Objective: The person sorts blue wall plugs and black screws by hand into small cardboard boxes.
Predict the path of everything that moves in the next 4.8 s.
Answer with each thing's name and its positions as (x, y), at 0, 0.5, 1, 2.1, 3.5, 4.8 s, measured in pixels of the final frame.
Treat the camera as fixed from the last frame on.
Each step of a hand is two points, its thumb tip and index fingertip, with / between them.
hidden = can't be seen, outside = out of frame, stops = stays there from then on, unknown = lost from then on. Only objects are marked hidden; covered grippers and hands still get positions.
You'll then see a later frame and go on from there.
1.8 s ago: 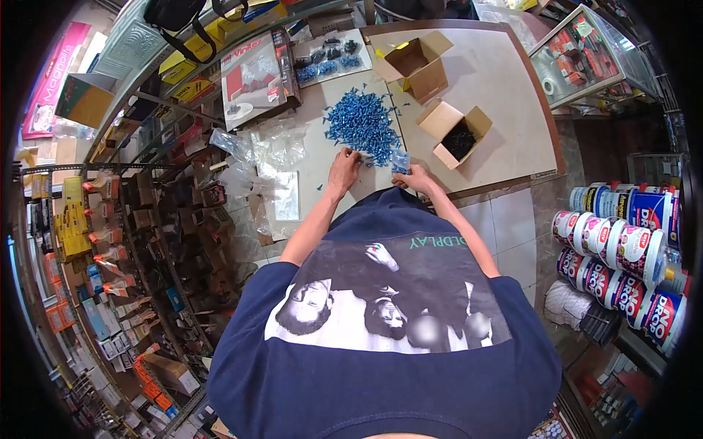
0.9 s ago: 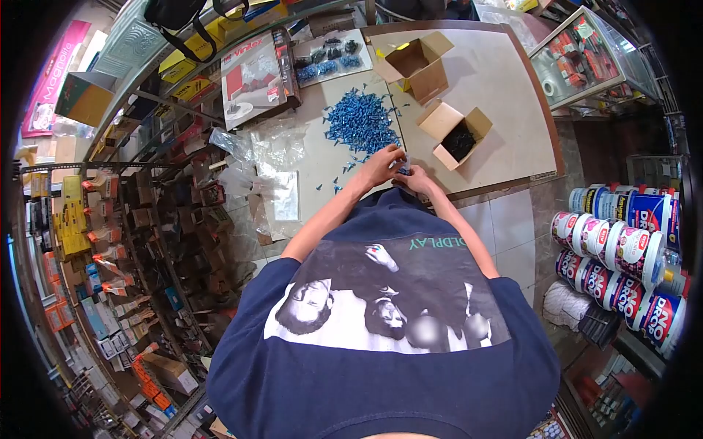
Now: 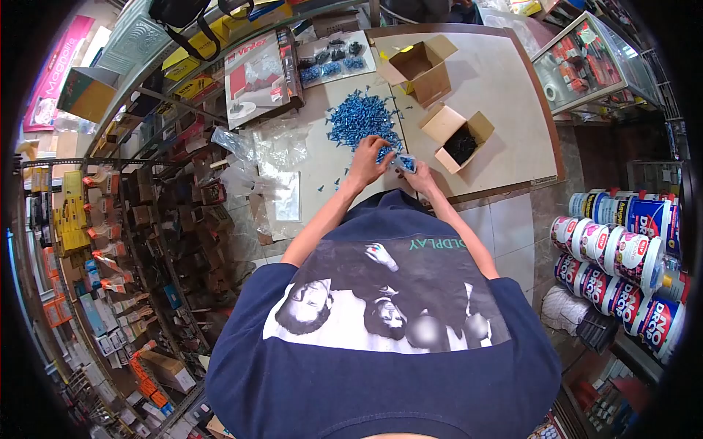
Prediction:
left hand: (392, 155)/(388, 145) (351, 167)/(354, 160) (378, 153)/(379, 148) (359, 151)/(356, 144) (399, 166)/(401, 157) (349, 184)/(345, 172)

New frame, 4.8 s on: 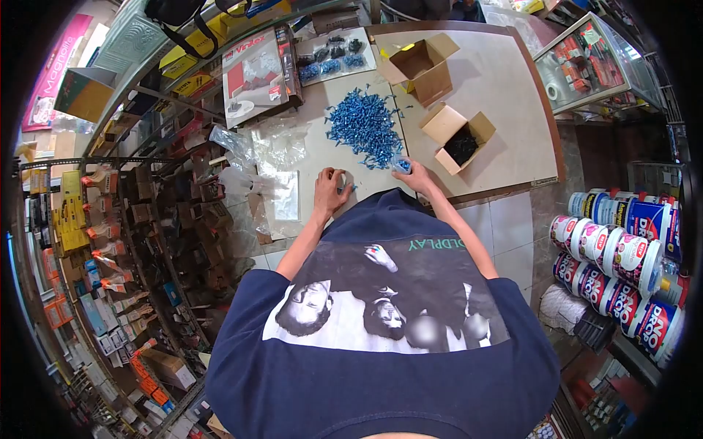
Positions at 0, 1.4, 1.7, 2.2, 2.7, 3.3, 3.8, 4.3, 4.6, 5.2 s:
left hand: (349, 184)/(344, 172) (402, 168)/(401, 159) (371, 165)/(366, 151) (350, 169)/(353, 164) (352, 162)/(353, 157) (405, 165)/(408, 158) (354, 171)/(357, 160) (346, 169)/(346, 164) (345, 175)/(344, 168) (391, 159)/(391, 151)

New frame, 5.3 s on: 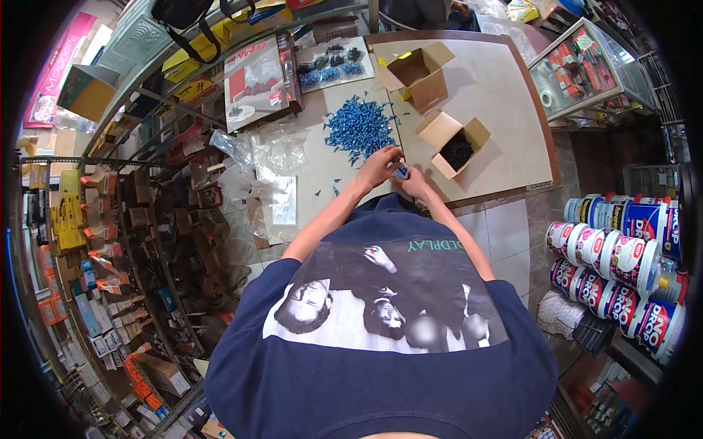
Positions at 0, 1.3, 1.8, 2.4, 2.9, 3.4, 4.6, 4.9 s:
left hand: (401, 165)/(402, 158) (393, 177)/(399, 174) (391, 173)/(392, 158) (356, 174)/(356, 167) (364, 171)/(361, 166) (405, 171)/(403, 166) (351, 169)/(348, 161) (354, 171)/(353, 163)

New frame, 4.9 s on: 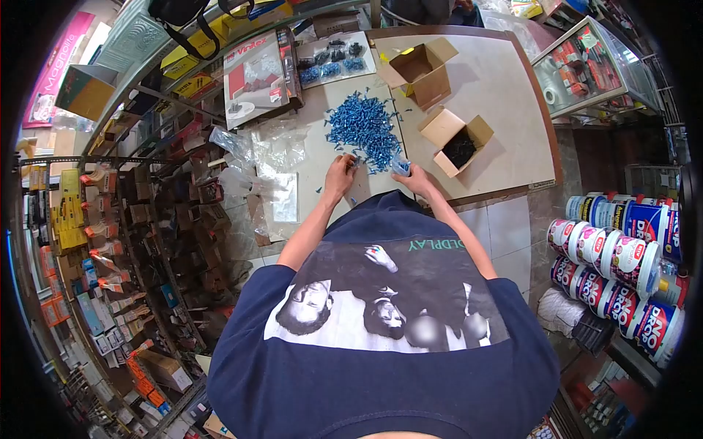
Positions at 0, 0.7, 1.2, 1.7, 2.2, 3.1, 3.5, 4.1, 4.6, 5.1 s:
small clear plastic bag of blue wall plugs: (401, 167) (401, 166) (403, 168) (401, 166) (401, 167) (405, 168) (406, 146) (407, 144) (419, 114) (396, 127)
left hand: (355, 168)/(354, 160) (371, 165)/(369, 155) (403, 166)/(402, 154) (354, 170)/(355, 165) (353, 165)/(353, 159) (408, 165)/(408, 153) (403, 145)/(394, 130) (397, 146)/(394, 137) (368, 133)/(373, 135) (361, 134)/(367, 135)
right hand: (392, 177)/(401, 170) (392, 177)/(400, 168) (391, 176)/(398, 168) (391, 176)/(399, 169) (392, 176)/(399, 169) (394, 176)/(400, 170) (400, 154)/(400, 137) (395, 153)/(397, 143) (436, 94)/(406, 97) (408, 110)/(389, 107)

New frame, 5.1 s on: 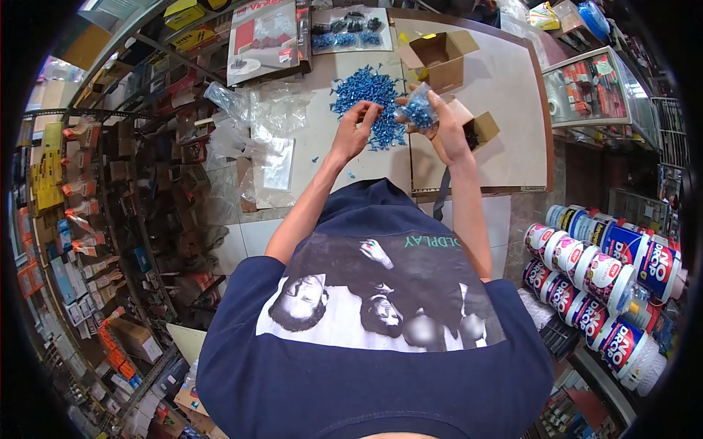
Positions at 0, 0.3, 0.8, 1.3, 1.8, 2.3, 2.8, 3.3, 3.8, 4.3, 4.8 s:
small clear plastic bag of blue wall plugs: (418, 108) (395, 113) (353, 133) (343, 129) (366, 114) (407, 110) (409, 126) (413, 119) (409, 131) (399, 146) (394, 148)
left hand: (377, 109)/(381, 110) (382, 114)/(382, 96) (347, 118)/(346, 113) (341, 121)/(347, 113) (344, 93)/(350, 90) (358, 133)/(349, 124) (333, 153)/(331, 147) (331, 154)/(328, 148) (322, 152)/(320, 148) (403, 142)/(404, 133) (389, 157)/(386, 148)
right hand: (435, 94)/(414, 86) (383, 122)/(386, 107) (369, 113)/(350, 123) (338, 134)/(346, 113) (378, 105)/(362, 96) (391, 112)/(390, 98) (419, 109)/(400, 114) (430, 102)/(402, 105) (406, 126)/(397, 125) (385, 153)/(390, 138) (383, 158)/(383, 144)

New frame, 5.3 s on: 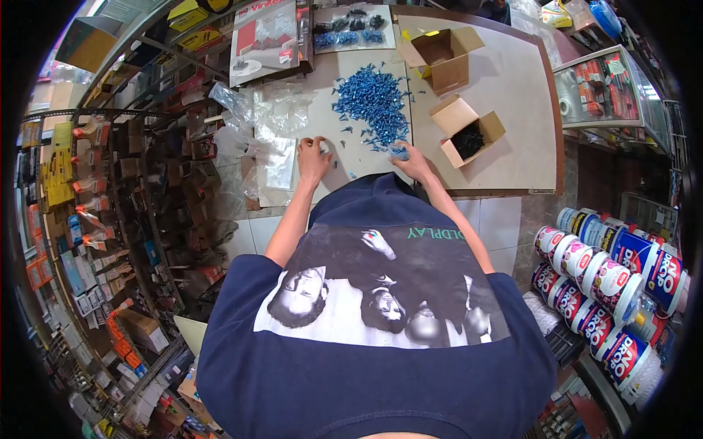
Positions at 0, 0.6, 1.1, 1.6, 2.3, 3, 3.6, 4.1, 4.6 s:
left hand: (331, 151)/(322, 138) (388, 139)/(385, 132) (393, 151)/(391, 145) (341, 144)/(341, 137) (405, 143)/(407, 133) (354, 140)/(354, 131) (373, 133)/(372, 127) (394, 149)/(394, 138) (351, 151)/(350, 147)

